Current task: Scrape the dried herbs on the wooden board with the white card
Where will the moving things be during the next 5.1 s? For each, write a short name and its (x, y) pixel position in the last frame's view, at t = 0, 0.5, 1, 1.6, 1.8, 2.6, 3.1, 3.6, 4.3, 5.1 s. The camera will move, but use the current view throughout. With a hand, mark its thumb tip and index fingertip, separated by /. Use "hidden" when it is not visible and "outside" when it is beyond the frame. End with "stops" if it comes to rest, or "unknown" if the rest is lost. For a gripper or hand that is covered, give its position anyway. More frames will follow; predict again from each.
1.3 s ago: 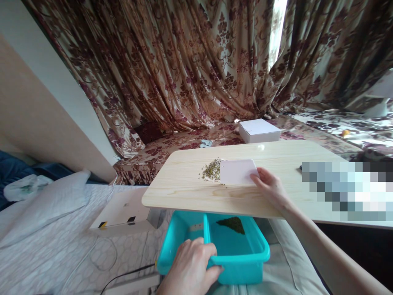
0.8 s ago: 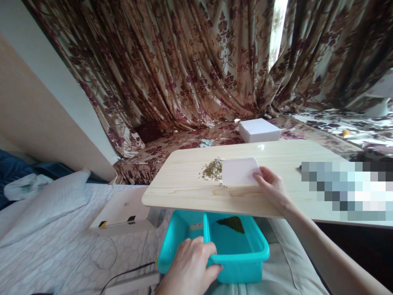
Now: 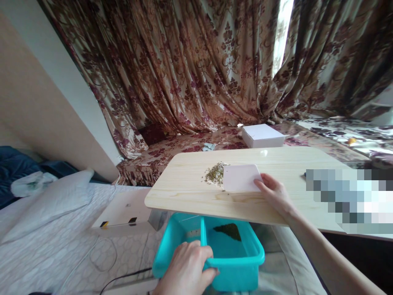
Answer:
white plastic scraper card: (241, 178) (241, 178) (237, 174) (235, 178) (240, 178) (242, 204) (238, 182) (235, 186) (248, 174) (244, 179)
right hand: (255, 180)/(253, 179) (254, 179)/(253, 178) (248, 178)/(247, 177) (247, 179)/(246, 178) (253, 181)/(252, 181) (257, 206)/(254, 202) (250, 186)/(249, 184) (248, 189)/(247, 189) (259, 178)/(259, 178) (256, 181)/(255, 181)

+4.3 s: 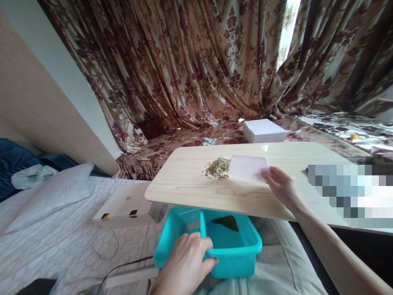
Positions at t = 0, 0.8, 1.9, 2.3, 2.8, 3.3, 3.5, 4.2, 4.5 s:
white plastic scraper card: (249, 169) (245, 173) (247, 189) (244, 175) (240, 174) (237, 177) (245, 177) (238, 179) (235, 182)
right hand: (261, 173)/(261, 172) (258, 176)/(257, 176) (262, 192)/(259, 189) (257, 178)/(257, 179) (254, 177)/(253, 179) (251, 179)/(251, 181) (258, 181)/(258, 182) (251, 182)/(251, 182) (247, 186)/(247, 186)

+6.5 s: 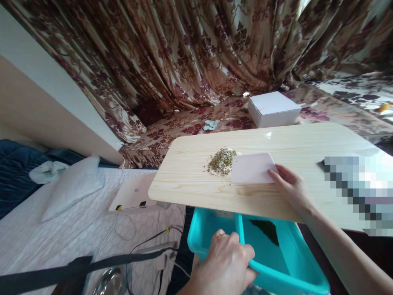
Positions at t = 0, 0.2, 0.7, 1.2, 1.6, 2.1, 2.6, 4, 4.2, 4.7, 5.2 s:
white plastic scraper card: (253, 168) (251, 170) (250, 173) (248, 176) (251, 188) (256, 175) (238, 190) (246, 164) (246, 164) (245, 167) (246, 169)
teal two-compartment plastic bin: (251, 249) (244, 252) (231, 252) (225, 248) (229, 251) (257, 262) (257, 263) (227, 242) (226, 242) (224, 243) (221, 245)
left hand: (252, 270)/(245, 268) (248, 281)/(243, 276) (234, 278)/(229, 274) (228, 269)/(223, 269) (235, 272)/(228, 270) (262, 282)/(249, 276) (263, 283)/(251, 276) (221, 257)/(220, 258) (224, 258)/(218, 259) (233, 271)/(218, 257) (228, 271)/(215, 259)
right hand: (267, 171)/(265, 167) (264, 171)/(261, 166) (265, 174)/(261, 169) (263, 176)/(260, 172) (267, 179)/(261, 177) (270, 181)/(271, 178) (253, 196)/(251, 193) (260, 168)/(258, 165) stops

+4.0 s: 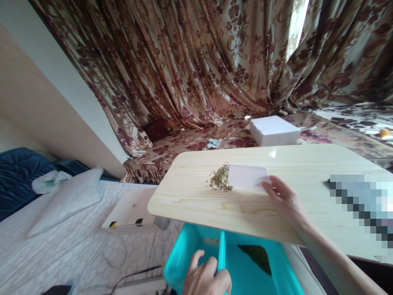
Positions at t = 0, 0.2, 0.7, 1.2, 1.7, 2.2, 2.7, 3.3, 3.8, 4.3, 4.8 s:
white plastic scraper card: (249, 178) (248, 178) (248, 181) (249, 183) (246, 184) (255, 183) (253, 185) (248, 184) (249, 184) (249, 184) (244, 185)
teal two-compartment plastic bin: (231, 269) (230, 268) (227, 269) (224, 271) (219, 267) (221, 267) (222, 267) (222, 268) (221, 267) (218, 266) (218, 267)
left hand: (224, 290)/(223, 289) (228, 289)/(220, 290) outside/(220, 286) outside/(217, 288) outside/(215, 285) outside/(216, 281) outside/(215, 283) outside/(215, 282) outside/(214, 282) outside/(212, 280) outside/(212, 281)
right hand: (263, 182)/(261, 180) (263, 183)/(260, 180) (264, 185)/(260, 181) (264, 185)/(261, 180) (261, 186)/(258, 181) (270, 186)/(267, 181) (268, 187)/(265, 182) (263, 186)/(259, 181) (264, 186)/(261, 181) (265, 188)/(261, 183) (259, 186)/(256, 182)

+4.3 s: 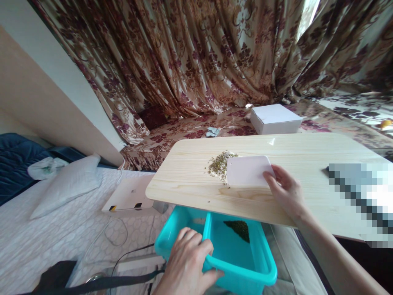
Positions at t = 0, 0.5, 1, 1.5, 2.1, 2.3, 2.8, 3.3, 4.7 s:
white plastic scraper card: (249, 170) (244, 171) (244, 170) (245, 170) (242, 173) (246, 172) (249, 173) (246, 175) (268, 194)
teal two-compartment plastic bin: (215, 245) (215, 245) (207, 244) (211, 244) (212, 245) (212, 245) (211, 243) (211, 243) (246, 257)
left hand: (221, 276)/(209, 257) (220, 273)/(209, 258) (211, 269)/(202, 257) (215, 270)/(205, 258) (215, 270)/(206, 257) (215, 271)/(206, 258) (217, 272)/(206, 255) (216, 273)/(206, 255) (253, 287)/(241, 270)
right hand: (265, 174)/(262, 169) (260, 173)/(257, 168) (259, 172)/(256, 168) (260, 172)/(257, 169) (257, 174)/(254, 170) (261, 173)/(257, 169) (265, 174)/(262, 169) (261, 176)/(259, 171) (286, 205)/(287, 199)

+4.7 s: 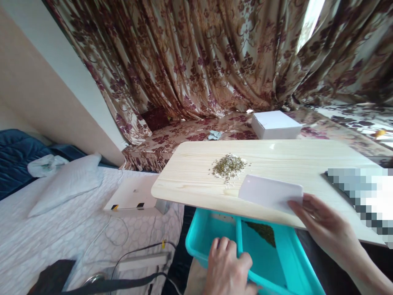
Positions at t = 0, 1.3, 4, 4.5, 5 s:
white plastic scraper card: (271, 194) (283, 183) (239, 187) (249, 173) (248, 174)
teal two-compartment plastic bin: (249, 254) (263, 267) (261, 257) stops
left hand: (257, 283)/(245, 267) outside/(260, 261) unknown
right hand: (288, 205)/(289, 199) (302, 190)/(301, 188) (255, 186)/(251, 184) (262, 177)/(260, 176) (263, 177)/(261, 177)

